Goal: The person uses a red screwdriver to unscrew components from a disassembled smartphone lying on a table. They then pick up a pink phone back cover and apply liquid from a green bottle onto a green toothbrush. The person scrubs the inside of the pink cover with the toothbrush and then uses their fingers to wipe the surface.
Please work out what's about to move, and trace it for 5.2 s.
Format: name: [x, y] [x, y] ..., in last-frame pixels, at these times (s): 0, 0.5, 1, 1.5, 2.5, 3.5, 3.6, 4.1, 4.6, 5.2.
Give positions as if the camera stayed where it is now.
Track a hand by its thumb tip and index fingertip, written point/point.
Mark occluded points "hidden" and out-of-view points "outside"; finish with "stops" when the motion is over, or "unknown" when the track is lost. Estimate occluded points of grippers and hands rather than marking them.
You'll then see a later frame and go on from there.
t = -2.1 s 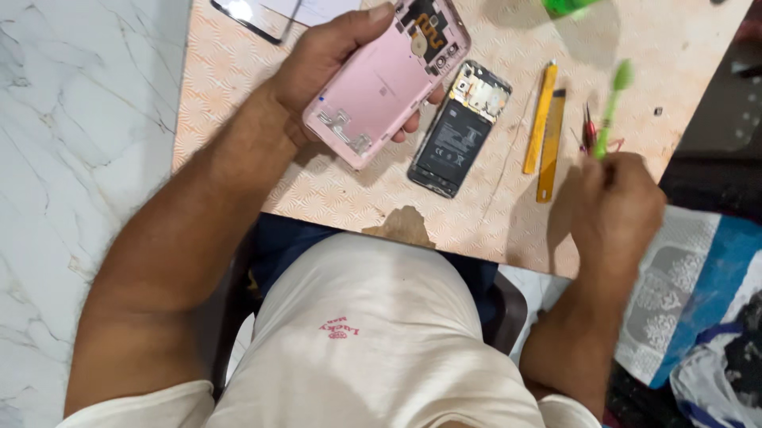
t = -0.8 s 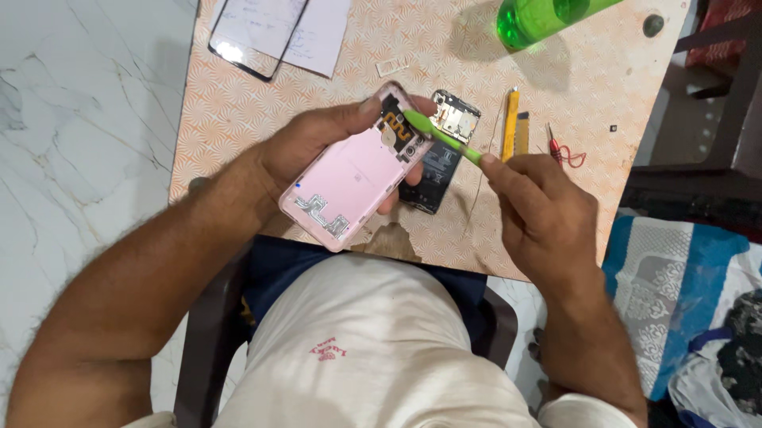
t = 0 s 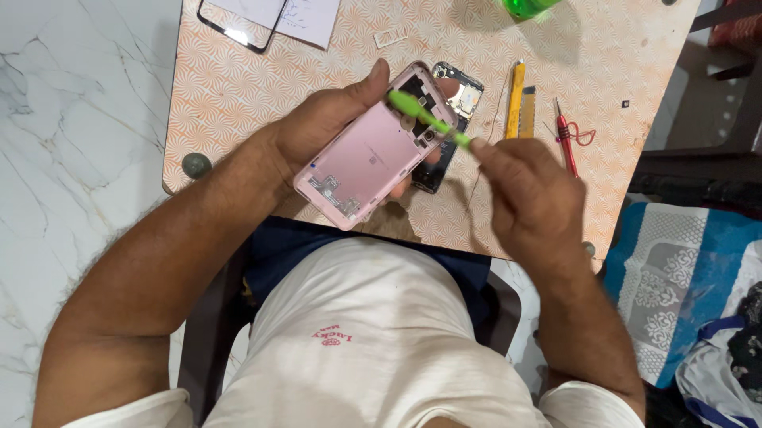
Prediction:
pink phone back cover: [375, 147] [371, 148] [370, 146] [370, 155] [372, 159] [377, 160] [376, 162] [375, 156] [372, 138] [376, 112]
green toothbrush: [454, 134] [469, 140] [487, 150] [455, 136] [477, 129] [423, 141] [445, 125] [429, 120] [384, 151] [383, 148]
left hand: [380, 64]/[447, 105] [379, 62]/[454, 90] [376, 65]/[451, 94] [381, 69]/[446, 114] [387, 73]/[452, 120] [395, 79]/[442, 143] [391, 81]/[445, 136] [387, 72]/[439, 130] [386, 60]/[451, 96] [374, 38]/[434, 52]
right hand: [493, 158]/[484, 138] [501, 166]/[496, 150] [508, 167]/[508, 155] [498, 146]/[485, 135] [513, 148]/[504, 135] [489, 129]/[458, 131] [478, 125]/[452, 128] [466, 111]/[439, 121] [438, 144]/[402, 142] [415, 171]/[391, 157]

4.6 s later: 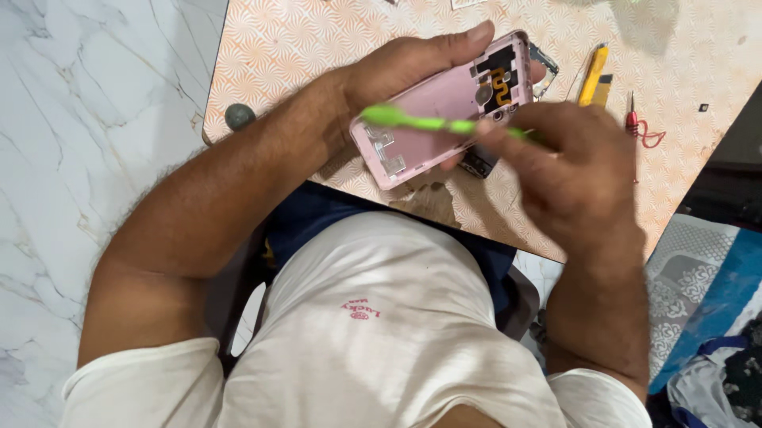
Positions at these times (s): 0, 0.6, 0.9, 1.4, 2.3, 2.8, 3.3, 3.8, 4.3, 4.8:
pink phone back cover: [443, 111] [448, 82] [448, 60] [441, 61] [444, 62] [449, 64] [458, 63] [455, 70] [451, 60] [449, 63]
green toothbrush: [458, 126] [453, 123] [438, 153] [434, 142] [510, 121] [492, 127] [508, 117] [532, 119] [522, 96] [473, 111]
left hand: [486, 22]/[539, 77] outside/[527, 24] outside/[513, 37] outside/[502, 29] outside/[506, 32] outside/[508, 34] outside/[512, 51] outside/[499, 67] outside/[513, 37] outside/[507, 42]
right hand: [517, 128]/[486, 120] [479, 153]/[463, 134] [475, 168]/[467, 145] [478, 172]/[463, 147] [546, 129]/[518, 126] [549, 125]/[522, 122] [574, 121]/[547, 115] [584, 123]/[565, 114] [565, 120]/[559, 102] [529, 136]/[512, 116]

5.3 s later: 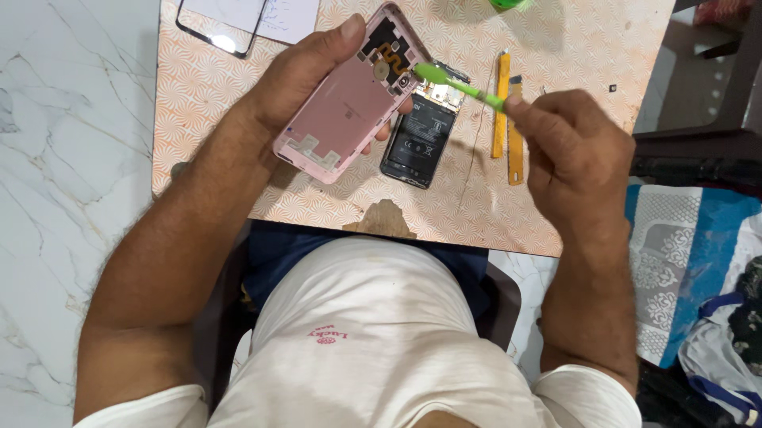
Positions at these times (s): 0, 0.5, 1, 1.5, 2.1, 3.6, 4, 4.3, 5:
pink phone back cover: [352, 94] [351, 98] [352, 94] [349, 99] [351, 105] [326, 104] [328, 114] [369, 150] [370, 144]
green toothbrush: [482, 96] [477, 99] [460, 106] [463, 112] [476, 101] [502, 114] [501, 117] [483, 117] [486, 115]
left hand: [354, 23]/[407, 67] [354, 25]/[408, 68] [354, 22]/[409, 67] [352, 25]/[408, 67] [353, 27]/[410, 66] [374, 81]/[359, 55] [308, 63]/[367, 93] [357, 163]/[386, 84] [371, 168]/[380, 80]
right hand: [519, 111]/[508, 104] [505, 120]/[499, 109] [505, 122]/[495, 110] [512, 122]/[500, 112] [502, 127]/[502, 111] [512, 137]/[518, 126] [510, 140]/[510, 124] [497, 139]/[494, 121] [495, 139]/[494, 121]

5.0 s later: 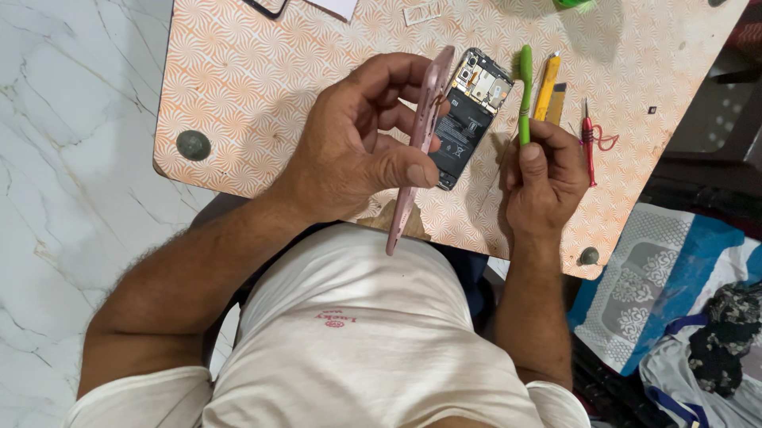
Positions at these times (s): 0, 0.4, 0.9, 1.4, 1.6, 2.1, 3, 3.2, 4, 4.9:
pink phone back cover: [420, 145] [400, 138] [387, 140] [400, 146] [404, 152] [401, 153] [398, 134] [402, 129] [403, 144] [427, 139]
green toothbrush: [525, 120] [518, 137] [507, 126] [506, 128] [485, 145] [476, 153] [516, 131] [501, 118] [500, 113] [542, 103]
left hand: [427, 179]/[436, 70] [402, 118]/[430, 80] [413, 94]/[425, 131] [440, 101]/[434, 146] [452, 109]/[448, 152] [445, 110]/[441, 152] [421, 70]/[442, 119] [426, 67]/[453, 119] [418, 62]/[470, 119] [418, 74]/[477, 115]
right hand: [531, 148]/[532, 126] [516, 157]/[528, 138] [534, 130]/[522, 130] [539, 128]/[518, 136] [533, 129]/[515, 143] [520, 138]/[506, 147] [536, 141]/[541, 136] [510, 143]/[524, 130] [514, 139]/[525, 124] [554, 133]/[564, 120]

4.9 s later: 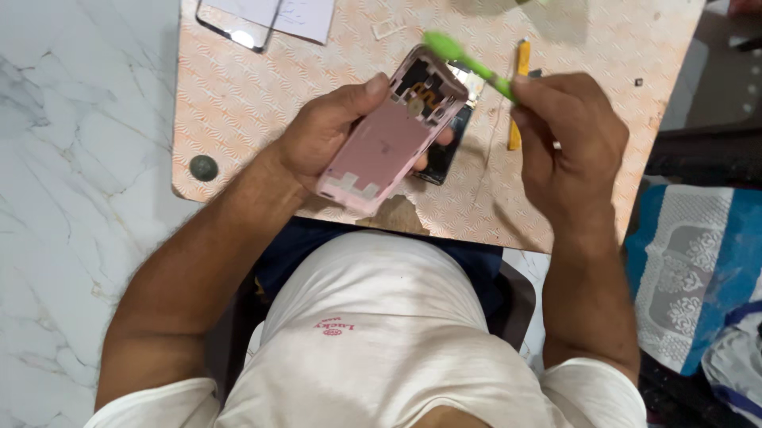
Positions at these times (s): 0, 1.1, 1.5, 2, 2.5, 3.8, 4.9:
pink phone back cover: [392, 131] [362, 70] [345, 54] [347, 47] [378, 82] [393, 117] [352, 97]
green toothbrush: [492, 78] [387, 177] [439, 131] [416, 157] [461, 121] [479, 63] [401, 111]
left hand: [369, 73]/[436, 102] [296, 30]/[393, 34] [242, 6]/[369, 11] outside [338, 22]/[414, 63] [351, 20]/[443, 85] [378, 87]/[415, 121]
right hand: [514, 105]/[512, 89] [413, 198]/[401, 171] [442, 181]/[435, 153] [442, 185]/[441, 156] [516, 114]/[497, 113] [506, 87]/[504, 66] [448, 128]/[435, 108]

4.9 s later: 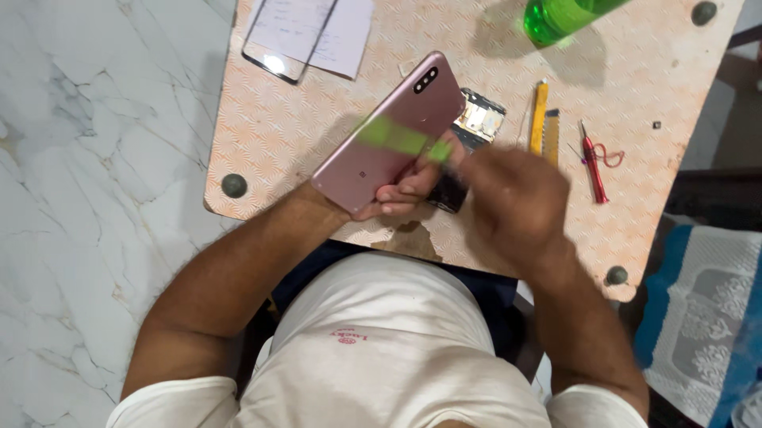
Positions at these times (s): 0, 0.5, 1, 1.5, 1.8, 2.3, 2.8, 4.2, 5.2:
pink phone back cover: [391, 133] [332, 138] [359, 157] [374, 155] [370, 160] [367, 161] [365, 160] [359, 156] [356, 168]
green toothbrush: [433, 149] [590, 168] [581, 200] [569, 194] stops
left hand: [416, 127]/[446, 159] [343, 108]/[390, 133] [348, 149]/[358, 124] [361, 149]/[364, 134] [356, 154]/[361, 139] [353, 155]/[357, 139] [350, 157]/[352, 137] [330, 161]/[347, 144] [360, 209]/[347, 113]
right hand: [476, 168]/[468, 150] [592, 196]/[603, 181] [575, 227]/[588, 214] [475, 210]/[481, 192] [451, 160]/[453, 150] [432, 144]/[430, 139] [422, 146]/[425, 140] [393, 190]/[393, 190] [390, 170]/[395, 168]

